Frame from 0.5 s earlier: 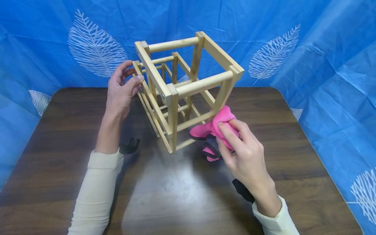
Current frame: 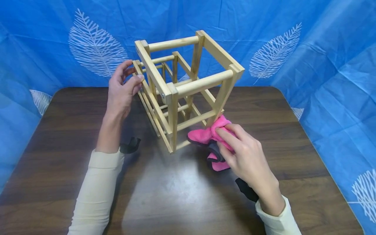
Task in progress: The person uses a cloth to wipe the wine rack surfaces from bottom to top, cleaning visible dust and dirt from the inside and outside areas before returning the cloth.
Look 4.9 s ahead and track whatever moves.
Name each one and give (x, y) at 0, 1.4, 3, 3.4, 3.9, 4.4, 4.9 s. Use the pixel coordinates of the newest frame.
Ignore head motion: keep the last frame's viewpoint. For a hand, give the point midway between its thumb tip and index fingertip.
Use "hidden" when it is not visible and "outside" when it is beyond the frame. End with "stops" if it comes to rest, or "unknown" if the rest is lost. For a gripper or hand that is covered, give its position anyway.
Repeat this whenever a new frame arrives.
wooden wine rack: (179, 95) (180, 96) hidden (168, 84) stops
pink and grey cleaning cloth: (213, 140) (221, 152) (238, 141) (241, 126) (213, 107) (203, 107) (197, 105)
left hand: (138, 67) (159, 104) unknown
right hand: (218, 139) (223, 144) (242, 131) (250, 117) (224, 96) (206, 100) (188, 104)

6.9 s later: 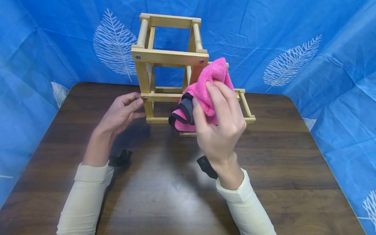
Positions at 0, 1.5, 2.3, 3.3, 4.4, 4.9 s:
pink and grey cleaning cloth: (203, 98) (195, 119) (167, 117) (184, 124) (224, 133) (237, 134)
right hand: (203, 89) (178, 122) (151, 120) (169, 128) (235, 128) (251, 128)

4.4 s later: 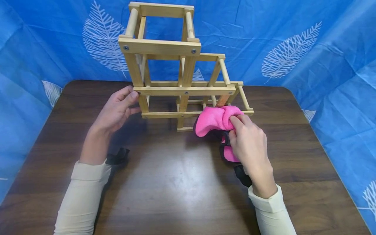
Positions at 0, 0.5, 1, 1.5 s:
pink and grey cleaning cloth: (222, 128) (235, 128) (262, 140) (230, 150)
right hand: (233, 123) (250, 122) (261, 139) (214, 149)

